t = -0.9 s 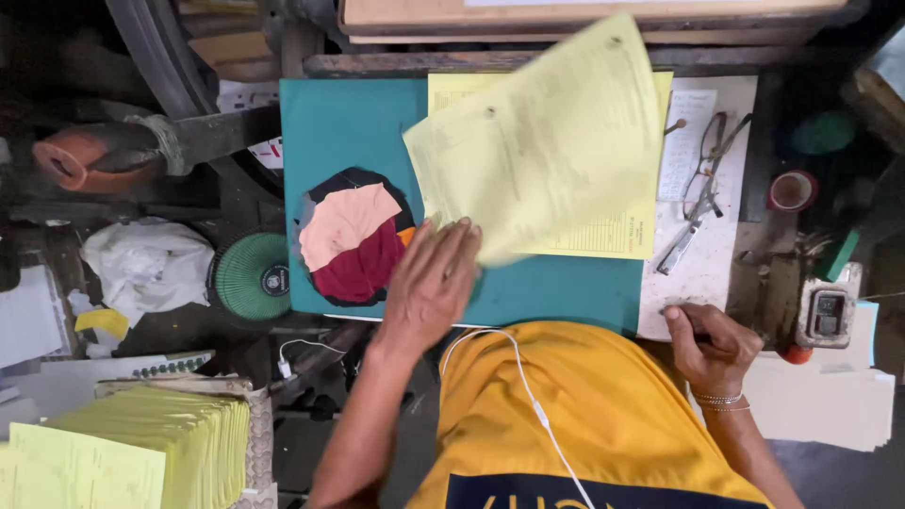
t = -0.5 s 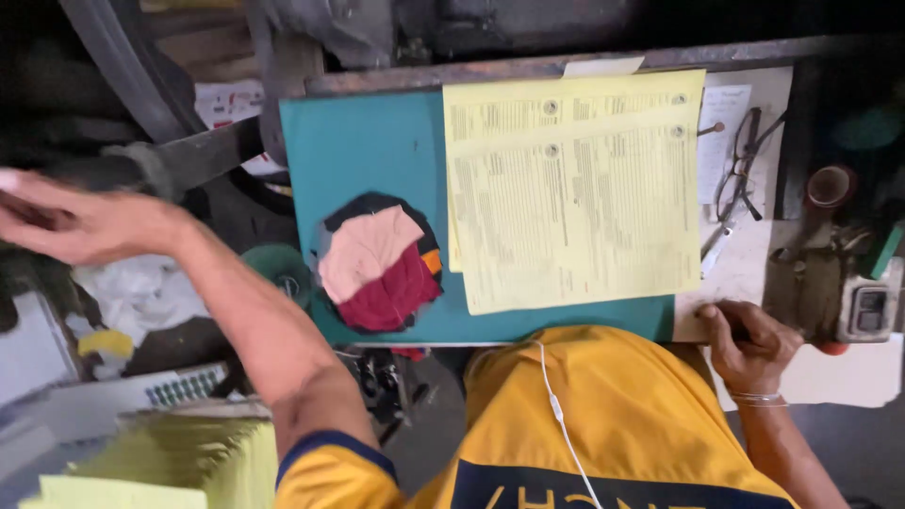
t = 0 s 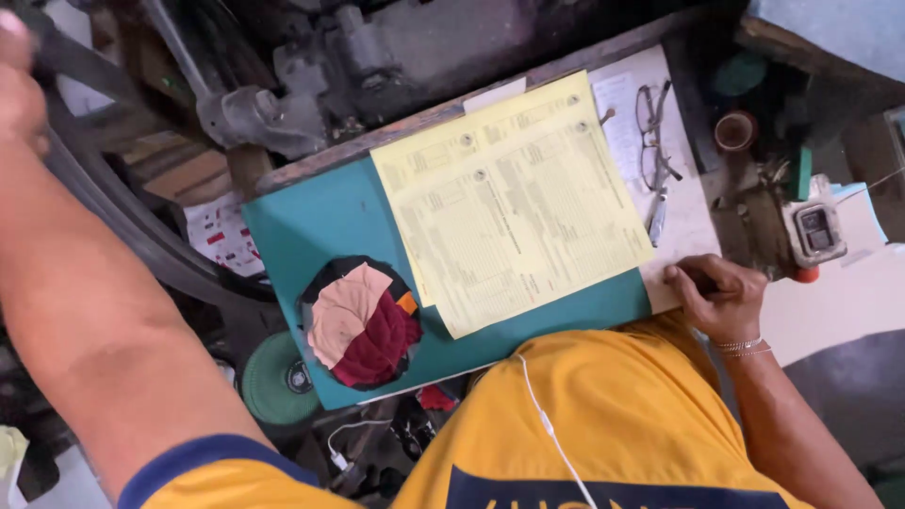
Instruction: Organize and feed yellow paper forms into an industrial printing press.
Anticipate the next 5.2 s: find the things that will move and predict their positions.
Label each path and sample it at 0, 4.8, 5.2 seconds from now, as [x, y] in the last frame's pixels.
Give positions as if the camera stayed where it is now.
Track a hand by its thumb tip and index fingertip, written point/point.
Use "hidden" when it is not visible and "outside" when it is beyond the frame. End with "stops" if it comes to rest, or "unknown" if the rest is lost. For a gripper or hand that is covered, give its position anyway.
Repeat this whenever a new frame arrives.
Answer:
left hand: [17, 33]/[7, 36] outside outside

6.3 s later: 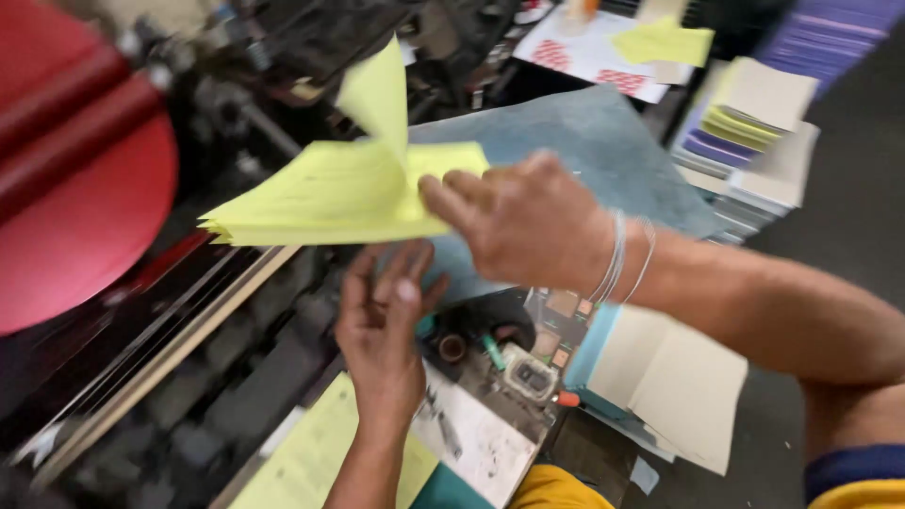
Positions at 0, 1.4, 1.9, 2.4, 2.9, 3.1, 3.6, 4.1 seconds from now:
stack of yellow paper forms: [353, 191] hidden hidden [546, 199] [499, 227] [509, 222] [489, 251] [489, 224]
left hand: [406, 278]/[384, 241] [464, 189]/[435, 158] [481, 199]/[470, 185] [471, 213]/[485, 215] [446, 237]/[448, 230] [440, 245]/[444, 228] [424, 243]/[431, 234] [418, 211]/[415, 209]

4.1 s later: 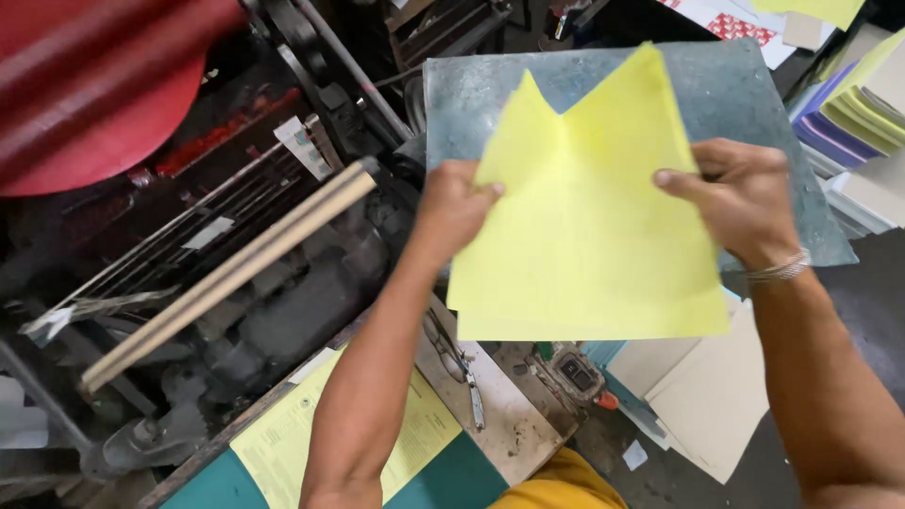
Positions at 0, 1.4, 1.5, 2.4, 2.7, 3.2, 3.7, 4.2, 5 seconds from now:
stack of yellow paper forms: [587, 219] [622, 176] [635, 175] [562, 234] [550, 253] [577, 228] [622, 155] [641, 168] [565, 170]
left hand: [504, 187]/[500, 180] [498, 216]/[484, 175] [499, 204]/[493, 182] [495, 237]/[504, 223] [484, 230]/[494, 222] [498, 212]/[494, 213] [484, 177]/[496, 166] [510, 196]/[477, 132] [492, 201]/[479, 177]
right hand: [652, 178]/[664, 178] [699, 213]/[711, 180] [700, 212]/[708, 193] [643, 217]/[620, 181] [633, 206]/[630, 175] [651, 202]/[653, 198] [746, 155]/[738, 135] [734, 178]/[758, 137] [655, 210]/[667, 186]

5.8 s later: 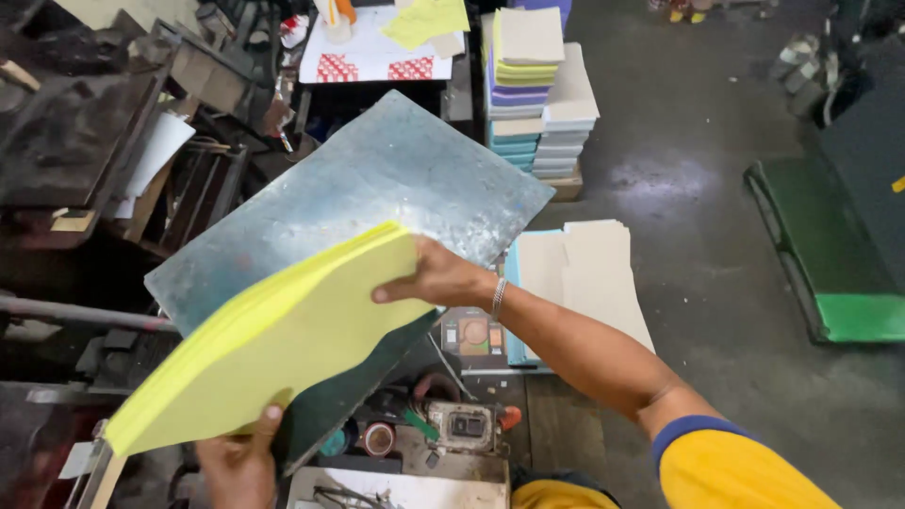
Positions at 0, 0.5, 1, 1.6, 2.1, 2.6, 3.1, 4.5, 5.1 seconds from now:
stack of yellow paper forms: [276, 339] [321, 373] [334, 346] [284, 235] [306, 308] [332, 252] [308, 252] [352, 329] [298, 262]
left hand: [270, 405]/[240, 383] [280, 412]/[283, 390] [279, 400]/[281, 384] [208, 396]/[204, 373] [242, 381]/[189, 356] [272, 349]/[232, 325] [140, 377]/[163, 338] [321, 373]/[320, 347] [257, 342]/[255, 320]
right hand: [372, 293]/[359, 267] [375, 301]/[329, 287] [376, 275]/[372, 266] [393, 220]/[384, 213] [362, 253]/[335, 187] [389, 229]/[377, 203] [386, 258]/[368, 238] [359, 273]/[375, 266] [343, 232]/[333, 234]

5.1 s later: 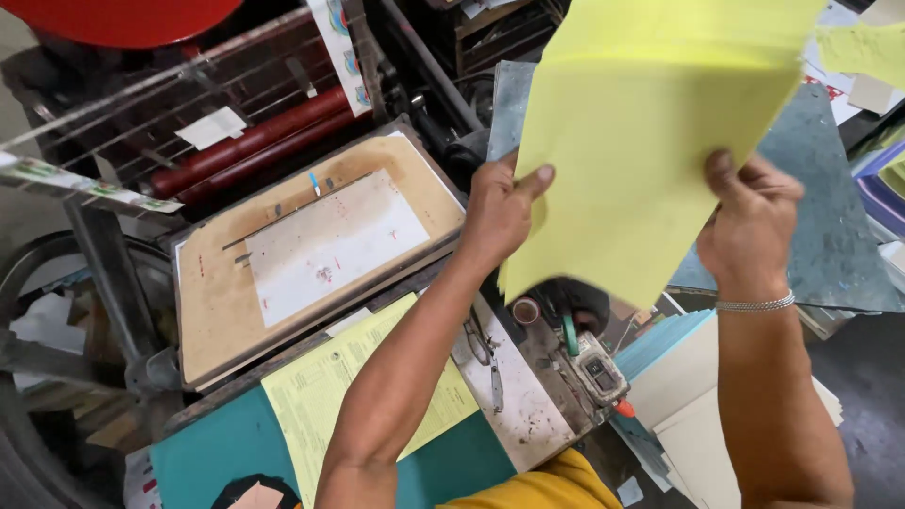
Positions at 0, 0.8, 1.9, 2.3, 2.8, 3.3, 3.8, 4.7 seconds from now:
stack of yellow paper forms: [643, 148] [640, 157] [587, 233] [579, 250] [601, 240] [638, 170] [640, 183] [574, 231]
left hand: [550, 179]/[557, 162] [532, 192]/[516, 159] [507, 235]/[511, 204] [499, 231]/[510, 211] [521, 200]/[520, 200] [512, 191]/[514, 167] [540, 197]/[522, 156] [501, 230]/[513, 208]
right hand: [710, 159]/[692, 153] [674, 198]/[679, 164] [659, 218]/[654, 214] [648, 217]/[651, 207] [695, 206]/[687, 211] [736, 203]/[741, 191] [715, 199]/[727, 165] [651, 214]/[635, 164]

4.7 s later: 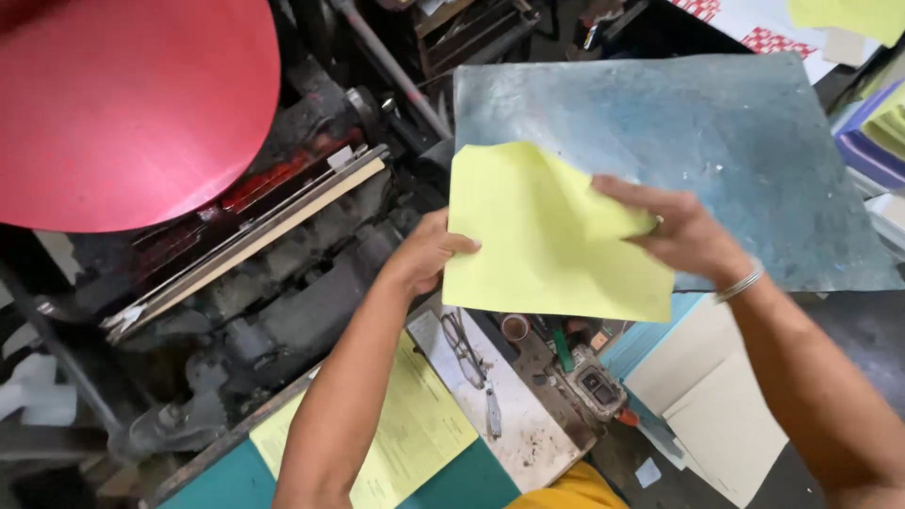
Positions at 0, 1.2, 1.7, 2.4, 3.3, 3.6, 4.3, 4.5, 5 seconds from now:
stack of yellow paper forms: [552, 238] [552, 247] [553, 253] [580, 235] [587, 263] [582, 256] [586, 223] [590, 240] [638, 157]
left hand: [477, 243]/[488, 218] [483, 233]/[491, 209] [478, 236]/[488, 211] [494, 216]/[499, 210] [529, 125]/[550, 132] [539, 165]/[507, 126] [502, 225]/[497, 210] [523, 214]/[509, 207] [510, 196]/[485, 140]
right hand: [627, 215]/[606, 166] [595, 158]/[593, 143] [615, 151]/[629, 117] [658, 207]/[655, 186] [674, 205]/[673, 186] [667, 206]/[669, 188] [661, 188]/[655, 180] [651, 196]/[672, 208] [745, 177]/[755, 130]

